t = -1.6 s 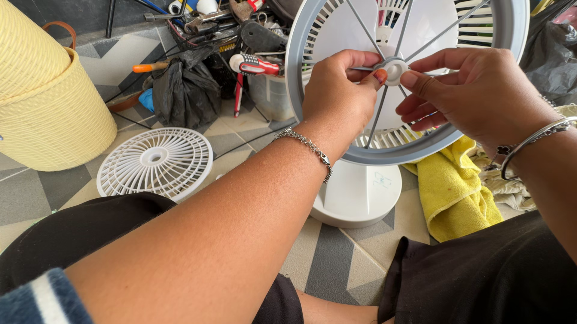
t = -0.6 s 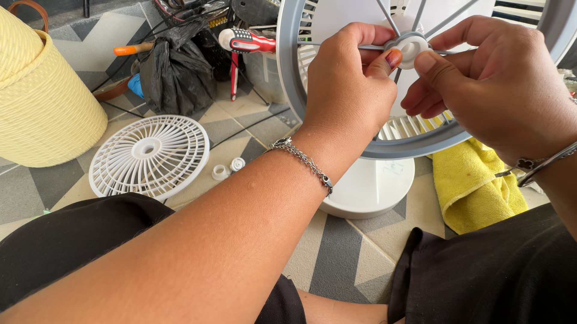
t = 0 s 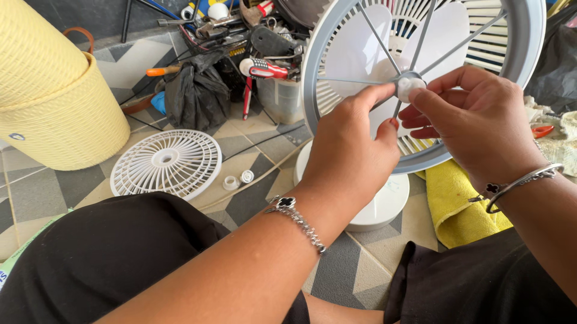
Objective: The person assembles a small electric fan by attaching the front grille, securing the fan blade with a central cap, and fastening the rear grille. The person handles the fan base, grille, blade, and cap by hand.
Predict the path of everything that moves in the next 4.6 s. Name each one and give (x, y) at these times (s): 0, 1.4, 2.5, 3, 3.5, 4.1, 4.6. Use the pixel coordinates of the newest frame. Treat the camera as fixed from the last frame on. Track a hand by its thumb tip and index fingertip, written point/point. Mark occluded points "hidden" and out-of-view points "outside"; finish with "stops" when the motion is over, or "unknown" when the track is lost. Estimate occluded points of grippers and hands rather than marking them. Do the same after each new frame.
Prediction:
white stemmed plastic plug: (410, 88) (313, 237) (316, 243) (317, 247) (318, 248) (327, 252) (327, 252)
small white plastic knob: (247, 176) (266, 133) (247, 193) (247, 193) (247, 195) (296, 193) (409, 91)
left hand: (391, 122)/(387, 90) (259, 144)/(254, 134) (231, 193)/(232, 173) (232, 190)/(233, 178) (237, 206)/(243, 184) (294, 202)/(285, 190) (405, 103)/(401, 77)
right hand: (413, 92)/(421, 97) (319, 239)/(323, 233) (322, 243)/(328, 238) (323, 246)/(328, 240) (324, 247)/(329, 243) (331, 190)/(329, 206) (431, 94)/(425, 95)

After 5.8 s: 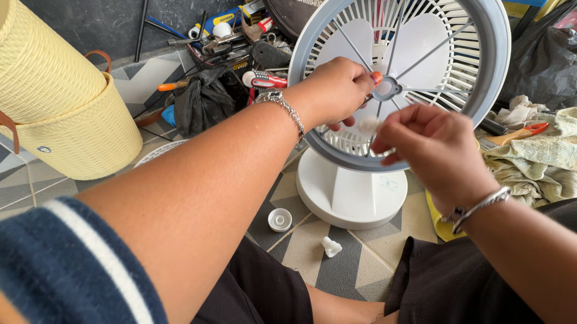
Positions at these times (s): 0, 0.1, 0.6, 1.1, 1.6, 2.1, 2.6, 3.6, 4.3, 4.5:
white plastic ring nut: (237, 186) (237, 186) (237, 186) (237, 186) (237, 186) (238, 169) (289, 123) (383, 74) (386, 78) (367, 92)
small white plastic knob: (368, 126) (363, 143) (341, 213) stops
left hand: (381, 74)/(366, 100) (384, 77)/(368, 101) (386, 61)/(365, 89) (388, 59)/(377, 85) (242, 179)/(248, 171) (236, 176)/(239, 167) (276, 127)/(285, 116) (365, 83)/(362, 64) (374, 78)/(369, 70) (349, 93)/(355, 86)
right hand: (381, 132)/(381, 134) (352, 180)/(357, 185) (343, 226)/(351, 181) (361, 263)/(347, 197) (353, 241)/(349, 194) (354, 242)/(351, 202) (336, 183)/(330, 184) (394, 78)/(398, 85) (394, 84)/(396, 88) (380, 104)/(380, 108)

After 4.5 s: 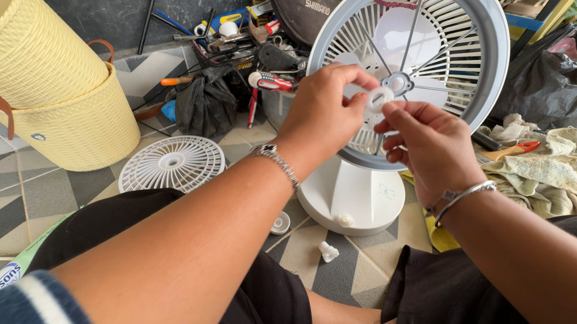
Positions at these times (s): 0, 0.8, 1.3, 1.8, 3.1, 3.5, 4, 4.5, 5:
white stemmed plastic plug: (328, 252) (328, 252) (328, 252) (317, 257) (401, 87) (399, 89) (400, 89) (397, 93) (397, 94)
white plastic ring nut: (380, 98) (306, 225) (303, 234) stops
left hand: (360, 98)/(367, 91) (266, 210)/(261, 199) (269, 204)/(270, 192) (275, 229)/(281, 208) (397, 108)/(378, 90) (392, 97)/(376, 88) (390, 97)/(375, 89) (383, 103)/(374, 93) (397, 97)/(376, 94)
right hand: (391, 110)/(389, 114) (327, 210)/(324, 216) (374, 178)/(381, 173) (325, 262)/(314, 246) (408, 84)/(415, 83) (406, 88)/(424, 86) (413, 97)/(415, 98) (409, 100)/(412, 98) (407, 98)/(412, 94)

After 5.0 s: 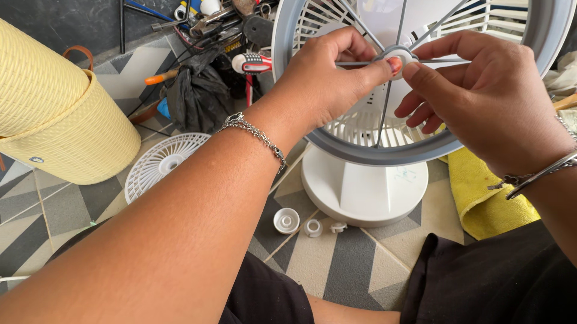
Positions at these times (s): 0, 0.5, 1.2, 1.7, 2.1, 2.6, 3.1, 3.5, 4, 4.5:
white stemmed plastic plug: (398, 63) (398, 67) (404, 58) (413, 53) (397, 45) (394, 44) (399, 53) (427, 38) (309, 203) (304, 185)
left hand: (396, 70)/(371, 68) (394, 71)/(379, 63) (420, 37)/(385, 48) (426, 35)/(394, 64) (417, 25)/(383, 57) (408, 26)/(384, 63) (404, 50)/(386, 38) (428, 33)/(400, 38) (306, 202)/(303, 191) (307, 184)/(300, 180)
right hand: (408, 70)/(417, 61) (407, 73)/(419, 63) (416, 47)/(433, 34) (377, 257)/(361, 198) (410, 287)/(359, 222) (363, 253)/(358, 228) (328, 262)/(311, 236) (328, 254)/(328, 250) (324, 249)/(328, 243) (319, 250)/(322, 241)

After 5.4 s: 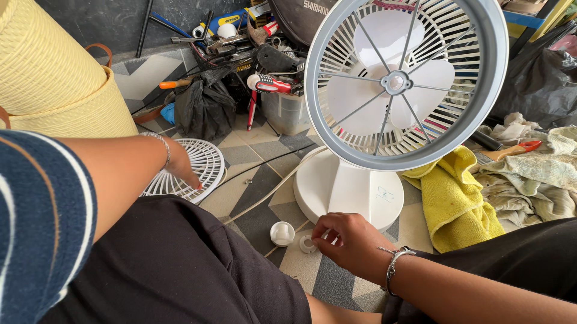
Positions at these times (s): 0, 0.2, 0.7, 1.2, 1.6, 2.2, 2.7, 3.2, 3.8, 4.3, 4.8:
round white fan grille: (185, 167) (180, 162) (155, 87) (407, 68) (413, 74) (418, 76) (415, 78) (415, 80) (417, 75) (411, 81) (426, 88)
white plastic ring nut: (307, 244) (307, 244) (307, 244) (307, 244) (307, 244) (307, 244) (307, 244) (307, 244) (307, 244) (309, 241) (319, 205)
left hand: (191, 183)/(177, 165) (190, 205)/(166, 171) (189, 167)/(163, 89) (341, 124)/(395, 76) (354, 114)/(404, 69) (370, 135)/(371, 45) (370, 136)/(372, 43) (370, 139)/(372, 33) (370, 133)/(356, 36) (365, 135)/(354, 43) (376, 134)/(366, 49)
right hand: (316, 244)/(316, 240) (314, 241)/(317, 240) (313, 213)/(314, 208) (492, 70)/(487, 73) (477, 96)/(501, 63) (462, 105)/(491, 87) (464, 104)/(491, 89) (464, 101)/(487, 88) (450, 122)/(485, 100) (321, 258)/(303, 233) (336, 202)/(317, 199)

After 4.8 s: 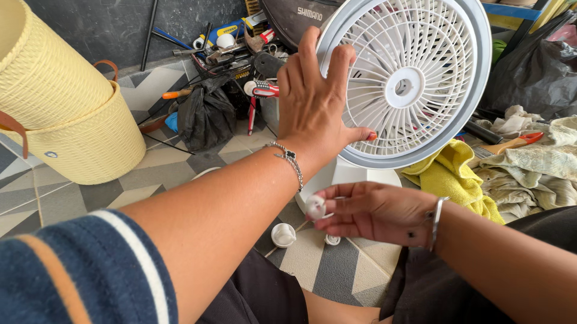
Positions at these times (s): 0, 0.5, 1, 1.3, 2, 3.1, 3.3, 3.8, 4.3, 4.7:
white stemmed plastic plug: (283, 235) (283, 235) (283, 235) (283, 235) (283, 235) (283, 235) (283, 235) (352, 138) (404, 79) (406, 83)
white plastic ring nut: (316, 206) (427, 123) (422, 79) (407, 79) (405, 82) (399, 83) (399, 83) (399, 83) hidden hidden
left hand: (368, 134)/(350, 53) (376, 128)/(365, 48) (367, 123)/(347, 49) (369, 123)/(345, 52) (370, 122)/(347, 56) (385, 93)/(337, 45) (379, 100)/(340, 50) (369, 104)/(336, 52) (370, 104)/(339, 50) (373, 106)/(341, 48)
right hand: (330, 202)/(313, 200) (453, 117)/(437, 114) (435, 73)/(431, 77) (414, 74)/(423, 78) (414, 78)/(420, 71) (347, 190)/(343, 181) (308, 237)/(297, 215) (361, 140)/(362, 132) (408, 77)/(416, 73) (407, 80)/(414, 68)

